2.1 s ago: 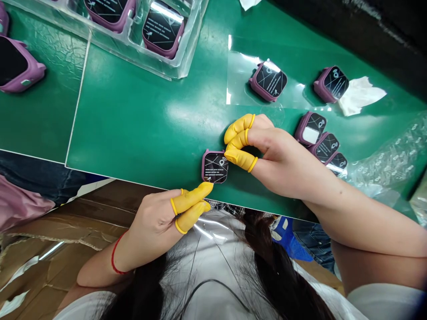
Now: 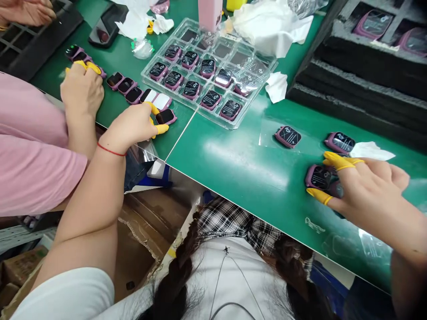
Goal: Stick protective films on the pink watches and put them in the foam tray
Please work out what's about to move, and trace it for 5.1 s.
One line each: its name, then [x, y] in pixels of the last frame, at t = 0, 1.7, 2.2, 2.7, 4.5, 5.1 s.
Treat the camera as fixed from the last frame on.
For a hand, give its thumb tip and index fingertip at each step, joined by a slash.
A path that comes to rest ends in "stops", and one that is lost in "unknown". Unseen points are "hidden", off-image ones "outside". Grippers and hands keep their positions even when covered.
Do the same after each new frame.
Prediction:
pink watch: [166, 116] [263, 176] [274, 176] stops
pink watch: [161, 102] [161, 102] [218, 160] [252, 172] [258, 171] [258, 171]
pink watch: [149, 97] hidden [200, 148] [242, 162] stops
pink watch: [134, 94] [134, 94] [134, 94] [135, 93] [224, 157] [224, 157]
clear film backing sheet: [148, 151] hidden hidden [109, 119] hidden hidden
right hand: [317, 195]/[311, 169] [254, 183]/[258, 158] [220, 168]/[219, 155] [249, 182]/[253, 158] [311, 182]/[339, 144] [333, 183]/[348, 149]

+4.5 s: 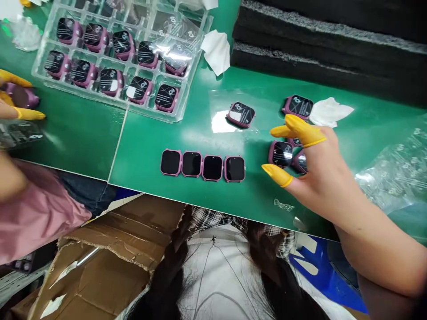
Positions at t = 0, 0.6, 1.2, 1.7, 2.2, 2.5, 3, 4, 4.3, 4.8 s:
white wiping cloth: [330, 112] [330, 112] [334, 112] [242, 166] [233, 178] [237, 168] [235, 188] [218, 188] [214, 188] [196, 177]
clear film backing sheet: hidden hidden hidden hidden [203, 237] [208, 236] [207, 237] [185, 228] [175, 223] [159, 216]
right hand: [266, 166]/[281, 118] [285, 165]/[295, 120] [344, 122]/[332, 110] [252, 167]/[246, 167] [238, 183]/[234, 184] [239, 176]/[234, 178] [242, 193]/[236, 194] [217, 167]/[222, 175] [224, 190]/[225, 193] [192, 168]/[197, 173]

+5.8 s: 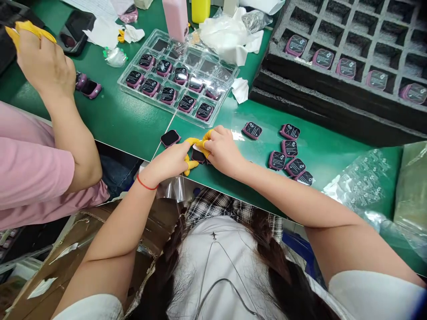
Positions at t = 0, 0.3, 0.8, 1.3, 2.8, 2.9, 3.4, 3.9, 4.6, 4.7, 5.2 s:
pink watch: [170, 139] [170, 139] [170, 139] [178, 151] stops
pink watch: hidden hidden hidden hidden [95, 92] [95, 92] [95, 95] [145, 138] [157, 149] stops
white wiping cloth: [198, 148] [200, 147] [209, 162] [178, 140] [226, 174] [226, 174] [226, 175] [225, 177] [167, 147] [155, 143] [159, 144]
clear film backing sheet: [173, 188] [175, 188] [159, 185] [155, 188] [102, 115] [100, 117] [99, 122] [143, 180] [134, 186] [134, 185] [139, 185]
left hand: [197, 164]/[198, 146] [196, 164]/[198, 147] [178, 155]/[167, 131] [179, 164]/[174, 138] [100, 96]/[92, 92] [99, 93]/[90, 89] [106, 103]/[96, 105] [149, 145]/[132, 141] [162, 160]/[159, 143] stops
right hand: [202, 149]/[203, 155] [202, 152]/[202, 156] [209, 165]/[212, 170] [180, 140]/[181, 145] [231, 180]/[231, 185] [232, 179]/[233, 187] [231, 179]/[233, 187] [228, 181]/[222, 180] [167, 148]/[167, 150] [158, 141]/[160, 146] [163, 145]/[165, 150]

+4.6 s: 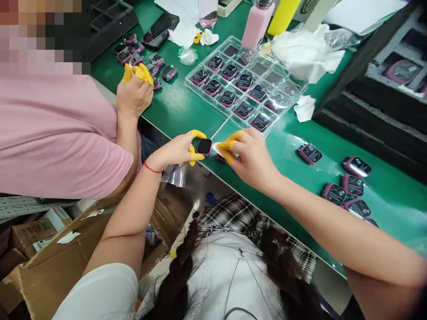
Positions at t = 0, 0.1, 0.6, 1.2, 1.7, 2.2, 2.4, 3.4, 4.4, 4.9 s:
white wiping cloth: [218, 148] [204, 140] [206, 142] [281, 205] [374, 220] stops
clear film backing sheet: [174, 175] [175, 175] [178, 175] [177, 177] [270, 234] [284, 274] [283, 278] [293, 229] [307, 234] [302, 230]
printed protective film: hidden hidden hidden hidden hidden hidden hidden [296, 231] [300, 193] [299, 193]
left hand: [206, 158]/[206, 141] [207, 160]/[206, 144] [208, 160]/[207, 144] [207, 163]/[208, 133] [263, 223]/[255, 176] [267, 235]/[250, 193] [271, 250]/[277, 224] unknown
right hand: [221, 149]/[218, 151] [209, 139]/[208, 145] [211, 144]/[210, 149] [292, 217]/[285, 215] [287, 267]/[299, 226] outside [347, 307]/[324, 288] [311, 236]/[301, 212] [310, 187]/[315, 194] [308, 186]/[313, 195]

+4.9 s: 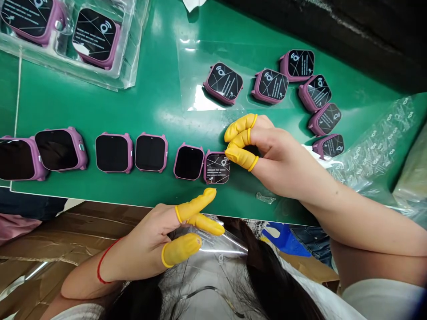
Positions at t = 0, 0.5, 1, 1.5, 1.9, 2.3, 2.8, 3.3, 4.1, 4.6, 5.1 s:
clear film backing sheet: [217, 246] [218, 244] [219, 243] [219, 244] [200, 253] [186, 257] [174, 258] [179, 238] stops
printed protective film: hidden hidden hidden hidden hidden [182, 236] [191, 163] stops
left hand: [203, 238]/[227, 194] [207, 239]/[230, 195] [207, 236]/[231, 199] [208, 236]/[227, 196] [176, 240]/[115, 197] [175, 248]/[102, 207] [157, 261]/[184, 221] [169, 234]/[185, 194] [176, 226]/[190, 189] [177, 222]/[191, 183] [178, 224]/[191, 180]
right hand: [225, 152]/[233, 165] [226, 152]/[235, 164] [225, 153]/[233, 163] [228, 150]/[234, 160] [226, 199]/[224, 208] [195, 223]/[201, 229] [207, 151]/[214, 160] [205, 154]/[212, 166] [202, 152]/[204, 162] stops

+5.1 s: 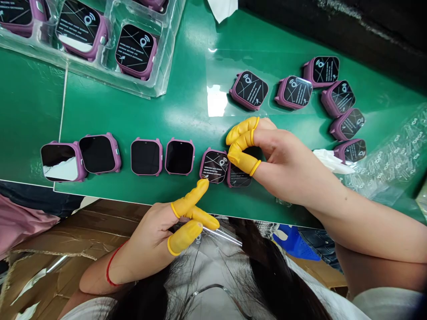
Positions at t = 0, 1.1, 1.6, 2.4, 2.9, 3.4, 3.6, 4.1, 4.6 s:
pink watch: [240, 174] [240, 174] [239, 169] [314, 160] stops
pink watch: [214, 166] [214, 166] [215, 165] [289, 149] stops
pink watch: [179, 156] [179, 156] [179, 156] [179, 156] [179, 156] [211, 193] [213, 196] [215, 188] [215, 191]
clear film backing sheet: [213, 238] [218, 238] [208, 238] [185, 264] [172, 256] [202, 256] [212, 252] [223, 255] [225, 259]
printed protective film: [240, 175] [240, 175] [239, 169] [318, 162] stops
printed protective film: [216, 166] [216, 165] [216, 165] [291, 148] stops
left hand: [208, 225]/[218, 183] [205, 230]/[220, 188] [186, 219]/[200, 192] [161, 251]/[98, 230] [147, 249]/[122, 207] [184, 242]/[182, 206] [200, 236]/[204, 207] [221, 233]/[228, 204] [218, 236]/[225, 206]
right hand: [230, 156]/[232, 166] [233, 157]/[234, 150] [218, 180]/[215, 134] [241, 243]/[235, 198] [193, 232]/[182, 194] [223, 207]/[210, 174] [244, 218]/[231, 212] [236, 226]/[229, 218] [241, 223]/[232, 219]

